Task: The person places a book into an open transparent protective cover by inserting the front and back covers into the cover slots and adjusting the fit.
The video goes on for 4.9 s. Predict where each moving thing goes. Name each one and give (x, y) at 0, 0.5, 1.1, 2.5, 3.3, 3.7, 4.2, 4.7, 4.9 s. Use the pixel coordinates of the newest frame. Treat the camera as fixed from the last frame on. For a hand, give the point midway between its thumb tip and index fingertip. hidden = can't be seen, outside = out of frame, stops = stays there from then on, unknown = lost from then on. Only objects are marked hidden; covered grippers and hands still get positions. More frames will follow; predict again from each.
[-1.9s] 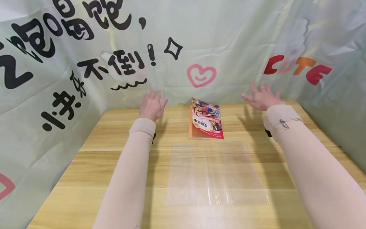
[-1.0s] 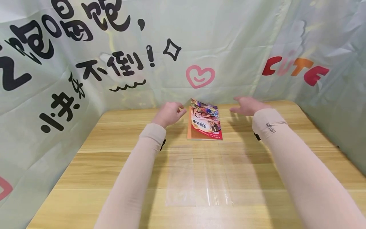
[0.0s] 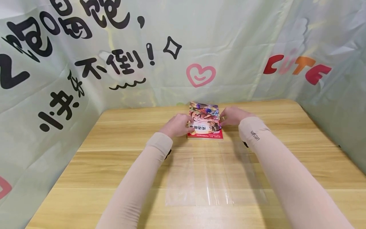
red illustrated storybook: (205, 121) (205, 121) (204, 122) (197, 123) (193, 122) stops
left hand: (197, 128) (196, 130) (197, 133) (184, 132) (176, 127) (176, 124) (181, 127) (185, 134) (184, 133)
right hand: (223, 122) (220, 125) (220, 127) (217, 125) (210, 126) (208, 125) (205, 126) (202, 127) (204, 125)

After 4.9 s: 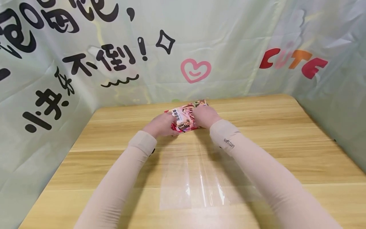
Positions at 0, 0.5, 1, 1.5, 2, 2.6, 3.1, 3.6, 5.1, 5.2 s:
left hand: (179, 131) (179, 131) (173, 131) (168, 129) (165, 122) (166, 122) (167, 122) (164, 122) (165, 118) (165, 116)
right hand: (200, 122) (210, 124) (207, 127) (203, 129) (199, 131) (204, 126) (209, 125) (208, 127) (203, 127) (203, 127)

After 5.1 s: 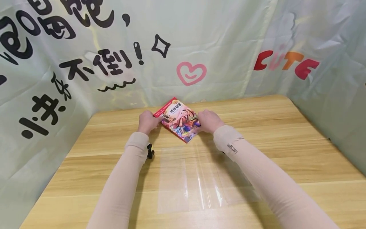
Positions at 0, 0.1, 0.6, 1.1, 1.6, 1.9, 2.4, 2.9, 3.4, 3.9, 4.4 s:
red illustrated storybook: (180, 119) (180, 119) (180, 117) (182, 115) (184, 108) (186, 106) (190, 108) (193, 111) (204, 116) (215, 123) (227, 135)
left hand: (162, 120) (162, 118) (164, 112) (163, 104) (165, 97) (168, 95) (172, 94) (174, 95) (180, 97) (192, 103) (201, 111)
right hand: (200, 128) (200, 129) (201, 129) (202, 130) (203, 118) (205, 110) (207, 114) (217, 120) (230, 129) (241, 140) (254, 154)

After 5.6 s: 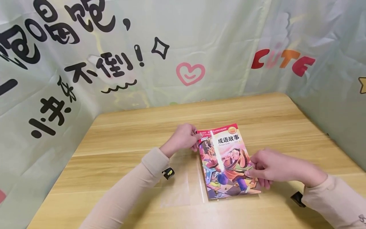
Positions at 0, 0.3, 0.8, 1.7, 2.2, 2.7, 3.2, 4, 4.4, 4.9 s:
transparent plastic book cover: (199, 174) (199, 174) (199, 174) (199, 175) (198, 171) (198, 163) stops
left hand: (204, 139) (204, 142) (204, 146) (202, 149) (203, 147) (206, 142) (205, 142) (197, 139) (190, 145) (187, 158)
right hand: (255, 177) (254, 179) (253, 181) (254, 181) (253, 183) (252, 179) (252, 177) (254, 174) (254, 170) (252, 166)

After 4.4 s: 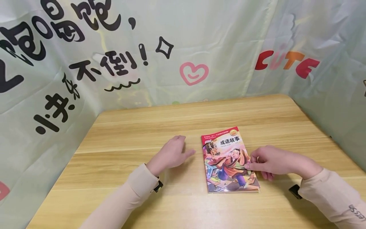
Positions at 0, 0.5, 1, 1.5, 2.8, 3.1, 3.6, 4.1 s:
red illustrated storybook: (228, 160) (228, 160) (228, 159) (228, 160) (224, 161) (223, 162) (223, 163) (219, 163)
left hand: (193, 145) (189, 158) (190, 160) (188, 159) (190, 158) (188, 158) (190, 157) (191, 163)
right hand: (256, 170) (255, 167) (253, 166) (252, 165) (227, 143) (218, 144) (212, 148) (208, 149)

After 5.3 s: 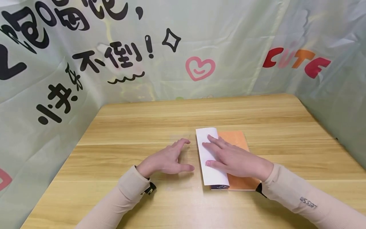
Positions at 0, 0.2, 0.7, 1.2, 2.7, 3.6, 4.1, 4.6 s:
transparent plastic book cover: (197, 161) (196, 161) (194, 160) (191, 160) (191, 159) (189, 160) (188, 159) (185, 160)
right hand: (208, 154) (208, 155) (205, 158) (201, 159) (200, 160) (198, 159) (197, 157) (197, 153)

